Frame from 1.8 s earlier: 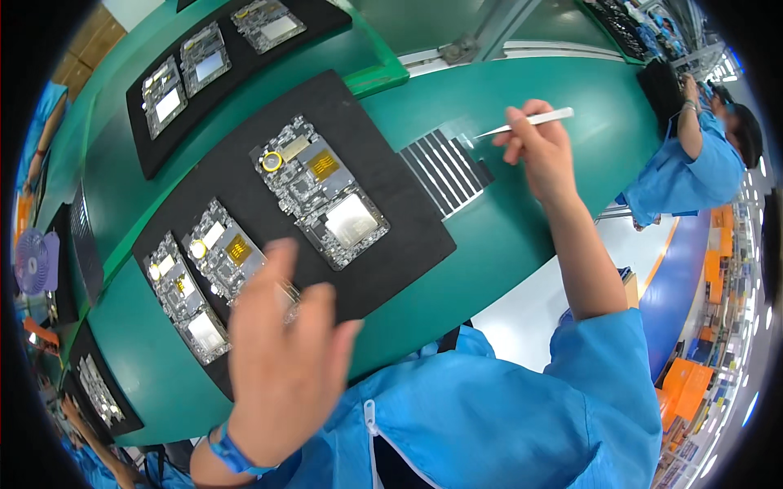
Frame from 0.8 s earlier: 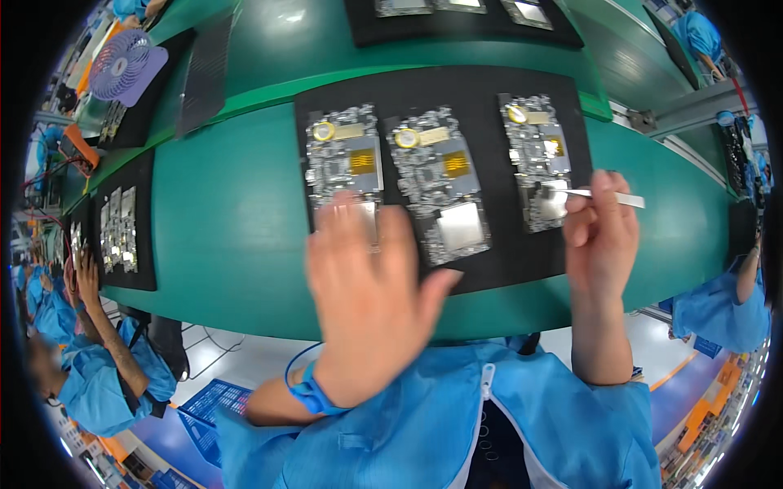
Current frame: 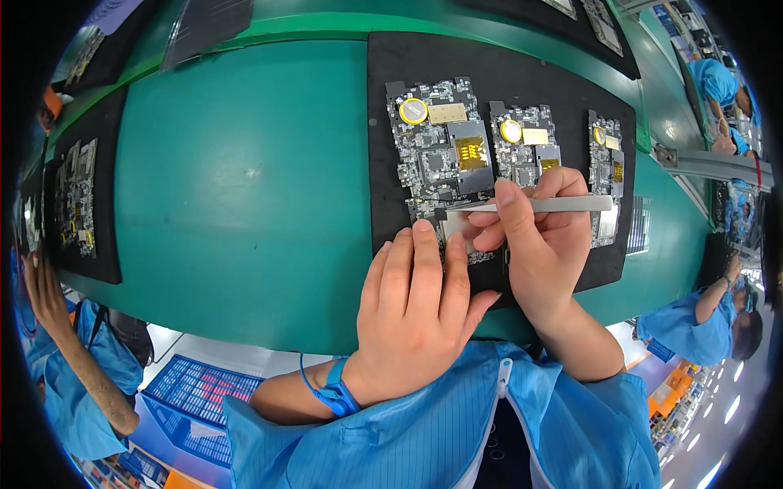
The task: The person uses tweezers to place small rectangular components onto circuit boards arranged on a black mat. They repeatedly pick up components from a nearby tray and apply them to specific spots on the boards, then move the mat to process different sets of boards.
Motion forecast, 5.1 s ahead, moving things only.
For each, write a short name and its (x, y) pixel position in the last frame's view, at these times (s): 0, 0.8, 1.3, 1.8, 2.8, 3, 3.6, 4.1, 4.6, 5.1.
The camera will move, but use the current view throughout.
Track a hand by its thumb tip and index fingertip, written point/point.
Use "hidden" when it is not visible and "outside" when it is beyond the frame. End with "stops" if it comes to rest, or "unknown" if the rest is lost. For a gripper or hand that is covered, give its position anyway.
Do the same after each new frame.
metal tweezers: (532, 204) (543, 220) (523, 238) (641, 229) (543, 174) (294, 250) (587, 78) (540, 42) (528, 244) (584, 224)
black foam mat with three circuit boards: (514, 165) (514, 165) (514, 165) (514, 165) (217, 212) (114, 266) (53, 240) (57, 217) (56, 215) (40, 233)
black foam mat with three circuit boards: (569, 18) (569, 18) (569, 18) (569, 18) (569, 18) (569, 18) (569, 18) outside (559, 114) (540, 116)
left hand: (483, 294)/(455, 244) (475, 301)/(458, 241) (462, 302)/(451, 257) (491, 304)/(469, 258) (290, 365)/(256, 316) (148, 370)/(133, 349) (62, 303)/(59, 295) (67, 278)/(66, 270) (62, 286)/(56, 279) (62, 279)/(56, 273)
right hand: (506, 190)/(530, 196) (503, 206)/(531, 209) (477, 221)/(508, 229) (649, 213)/(648, 192) (512, 213)/(493, 141) (269, 309)/(256, 243) (591, 80)/(583, 53) (558, 39)/(560, 39) (544, 219)/(551, 187) (587, 208)/(602, 190)

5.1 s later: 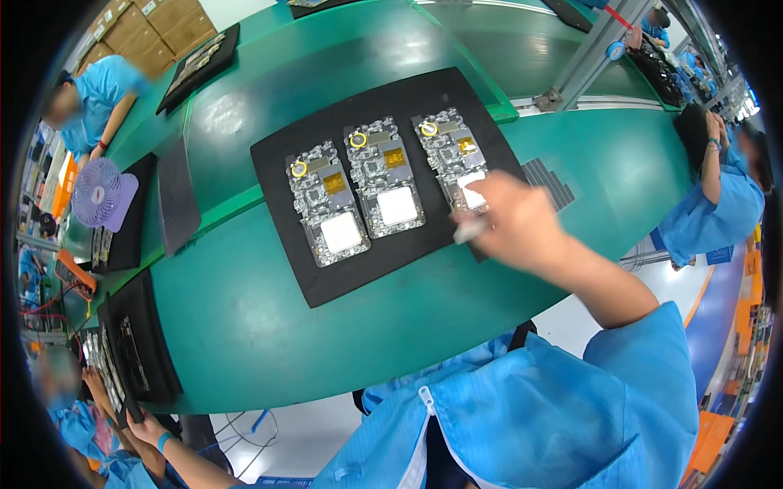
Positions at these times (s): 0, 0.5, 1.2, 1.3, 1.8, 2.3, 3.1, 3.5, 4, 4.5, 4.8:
metal tweezers: (475, 229) (536, 123) (437, 117) (269, 225) (175, 305) (205, 305) (354, 308) (340, 331) (300, 313) (652, 255) (697, 285)
black foam mat with three circuit boards: (105, 373) (148, 414) (208, 460) (208, 465) (228, 472) (217, 472) (137, 358) (130, 342) (126, 350) stops
black foam mat with three circuit boards: (382, 181) (410, 169) (383, 169) stops
stacked black foam mats with circuit boards: (141, 342) (141, 342) (141, 342) (141, 342) (140, 341) (167, 343) (253, 351) (248, 354) (254, 358) (538, 250) (645, 235)
left hand: (134, 407)/(127, 403) (169, 459)/(161, 442) outside/(228, 486) outside/(229, 488) outside outside (147, 395)/(143, 379) (152, 374)/(168, 376) (154, 417)/(159, 399) (344, 290)/(351, 258) (586, 193)/(585, 177)
right hand: (469, 215)/(473, 191) (518, 139)/(516, 128) (405, 165)/(388, 154) (260, 257)/(268, 251) (149, 315)/(165, 310) (195, 327)/(207, 313) (332, 332)/(334, 299) (317, 357)/(327, 307) (298, 344)/(299, 290) (642, 269)/(630, 225) (687, 280)/(684, 263)

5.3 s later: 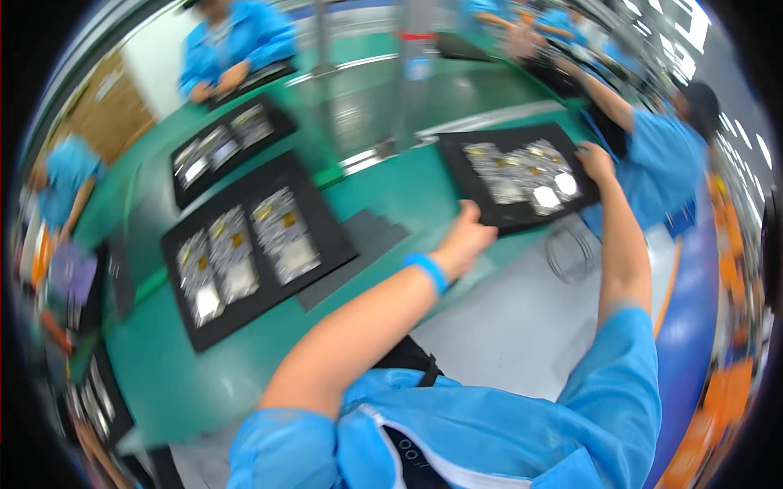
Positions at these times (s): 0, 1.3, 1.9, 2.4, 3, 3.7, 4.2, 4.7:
metal tweezers: hidden (399, 179) (404, 183) (407, 191) (349, 283) stops
stacked black foam mats with circuit boards: (520, 175) (502, 166) stops
small black rectangular pad: hidden hidden (377, 215) (373, 211) (308, 304) stops
left hand: (497, 233)/(486, 204) (401, 253)/(385, 219) (404, 254)/(387, 219) (411, 296)/(389, 250) (345, 364)/(329, 327) (343, 362)/(328, 328) unknown
right hand: (582, 155)/(584, 147) (390, 165)/(397, 180) (389, 178)/(401, 184) (400, 178)/(404, 188) (336, 274)/(360, 271) stops

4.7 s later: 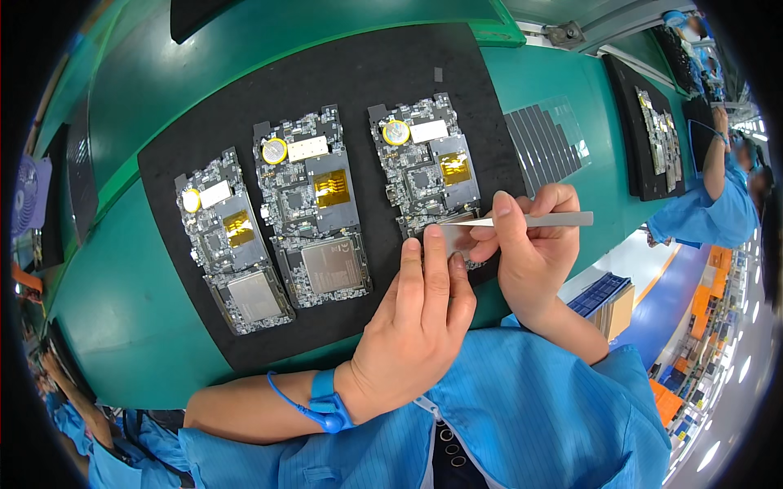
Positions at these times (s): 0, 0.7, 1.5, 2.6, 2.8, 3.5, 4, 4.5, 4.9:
metal tweezers: (519, 221) (512, 249) (590, 104) (447, 212) (435, 219) (436, 220) (431, 248) (506, 225) (583, 101)
left hand: (449, 306)/(450, 264) (450, 321)/(447, 271) (553, 189)/(555, 137) (403, 338)/(372, 277) (402, 328)/(368, 278) (402, 321)/(370, 284) (400, 336)/(367, 282) (402, 331)/(373, 278) (553, 199)/(554, 145)
right hand: (502, 199)/(531, 204) (477, 231)/(511, 245) (582, 89)/(587, 97) (424, 198)/(460, 198) (407, 209)/(447, 204) (404, 214)/(444, 209) (392, 250)/(433, 241) (513, 205)/(538, 203) (581, 88)/(584, 98)

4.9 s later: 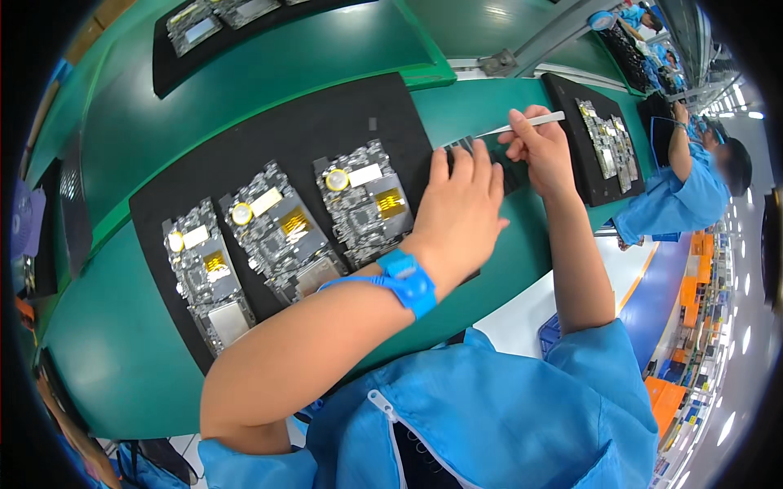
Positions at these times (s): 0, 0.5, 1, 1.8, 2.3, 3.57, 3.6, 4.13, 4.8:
metal tweezers: (520, 125) (530, 123) (354, 249) (291, 283) (295, 282) (525, 160) (520, 142) (241, 241) (351, 94)
black foam mat with three circuit boards: (294, 220) (294, 220) (294, 220) (294, 220) (294, 220) (294, 220) (294, 220) (183, 348) (103, 378)
black foam mat with three circuit boards: (239, 22) (239, 22) (239, 22) (239, 22) (239, 22) (239, 22) (239, 22) (239, 22) (258, 26)
small black rectangular pad: hidden (479, 127) (292, 289) (244, 311) (245, 307) hidden hidden hidden hidden
left hand: (497, 221)/(491, 171) (501, 214)/(485, 165) (305, 372)/(248, 341) (304, 346)/(260, 319) (302, 344)/(251, 316) (225, 387)/(191, 359) (229, 387)/(197, 355) (150, 454)/(140, 435) (79, 295)/(66, 264)
right hand: (516, 112)/(522, 121) (529, 109)/(533, 115) (339, 234)/(374, 231) (269, 278)/(301, 265) (272, 278)/(303, 266) (511, 149)/(495, 144) (500, 146)/(485, 145) (223, 298)/(238, 254) outside

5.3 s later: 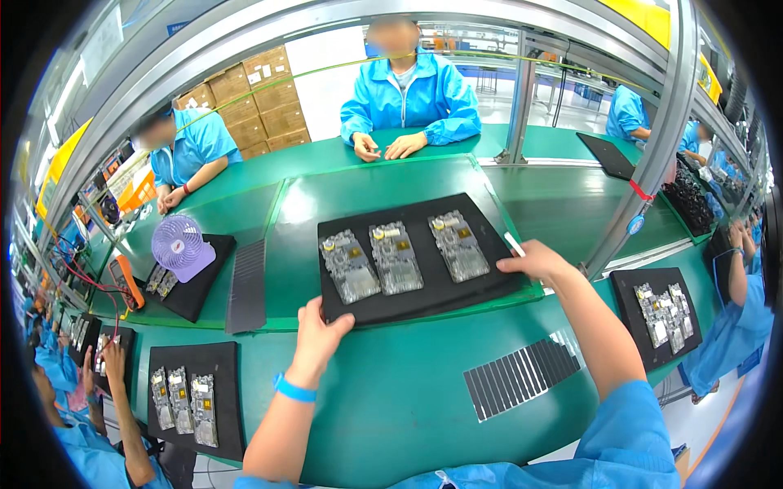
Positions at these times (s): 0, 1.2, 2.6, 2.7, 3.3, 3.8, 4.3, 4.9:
metal tweezers: (521, 254) (587, 317) (519, 372) (519, 373) (519, 372) (518, 372) (520, 381) (517, 396)
black foam mat with three circuit boards: (418, 259) (413, 380) stops
left hand: (350, 321)/(327, 299) (558, 383)/(558, 351) (493, 442)/(484, 409) (494, 442)/(484, 410) (495, 441)/(483, 410) (496, 441)/(483, 411) (496, 445)/(486, 409) (488, 443)/(481, 413)
right hand: (501, 267)/(516, 264) (573, 311)/(581, 315) (504, 364)/(524, 362) (505, 364)/(524, 363) (506, 363)/(524, 362) (504, 363)/(523, 362) (504, 373)/(528, 370) (489, 389)/(511, 392)

